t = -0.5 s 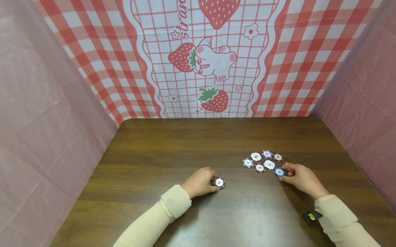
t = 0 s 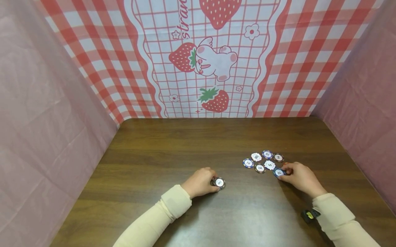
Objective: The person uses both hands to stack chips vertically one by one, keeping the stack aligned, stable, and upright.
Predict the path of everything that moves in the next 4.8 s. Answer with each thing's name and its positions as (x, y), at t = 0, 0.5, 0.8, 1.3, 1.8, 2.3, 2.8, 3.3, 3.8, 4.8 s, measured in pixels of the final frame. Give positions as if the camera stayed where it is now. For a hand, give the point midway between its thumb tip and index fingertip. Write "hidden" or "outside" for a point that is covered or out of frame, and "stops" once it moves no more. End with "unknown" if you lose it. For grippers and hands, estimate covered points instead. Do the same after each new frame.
blue poker chip: (279, 173) (275, 172) (269, 169) (250, 166) (235, 171) (223, 178) (220, 182) stops
right hand: (282, 174) (279, 174) (273, 171) (255, 168) (240, 172) (228, 179) (225, 182) (224, 182) (225, 182) (236, 166)

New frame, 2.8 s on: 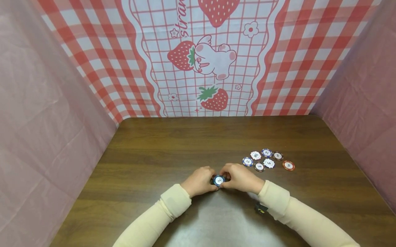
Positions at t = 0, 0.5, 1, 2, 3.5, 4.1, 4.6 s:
right hand: (224, 180) (224, 181) (224, 181) (235, 165) (297, 160) (297, 166) (294, 166)

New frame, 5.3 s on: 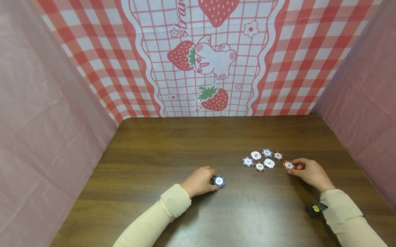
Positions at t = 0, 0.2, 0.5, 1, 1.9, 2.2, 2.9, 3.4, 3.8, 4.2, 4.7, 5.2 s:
red poker chip: (289, 165) (289, 165) (286, 165) (286, 165) (285, 164) (277, 160) (248, 159) (232, 169) (224, 178) (221, 180) stops
right hand: (292, 167) (292, 167) (292, 167) (289, 165) (288, 165) (281, 160) (253, 161) (237, 169) (229, 178) (226, 181) stops

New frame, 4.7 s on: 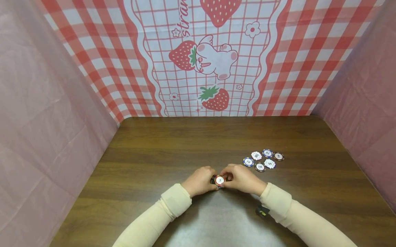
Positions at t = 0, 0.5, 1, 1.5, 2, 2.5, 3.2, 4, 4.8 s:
right hand: (223, 180) (223, 181) (224, 180) (236, 169) (258, 164) (272, 164) stops

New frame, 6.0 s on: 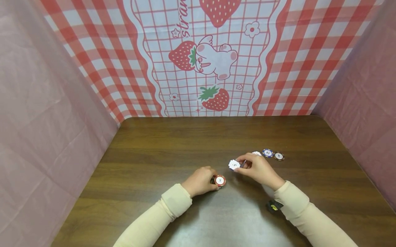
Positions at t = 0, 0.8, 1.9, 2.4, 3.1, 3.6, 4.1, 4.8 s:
white poker chip: (234, 165) (223, 177) (220, 180) stops
right hand: (238, 166) (227, 177) (224, 180) (226, 175) (245, 162) (260, 163) (263, 165) (262, 166)

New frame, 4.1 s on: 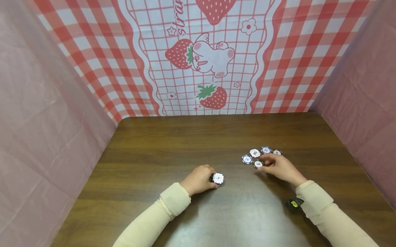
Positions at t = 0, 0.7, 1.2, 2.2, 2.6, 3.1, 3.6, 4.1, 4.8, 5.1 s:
black poker chip: (258, 164) (258, 164) (258, 164) (256, 162) (252, 161) (238, 163) (227, 169) (221, 176) (218, 178) (218, 178)
right hand: (261, 163) (260, 164) (260, 164) (259, 163) (255, 161) (241, 164) (229, 170) (224, 177) (221, 179) (220, 178)

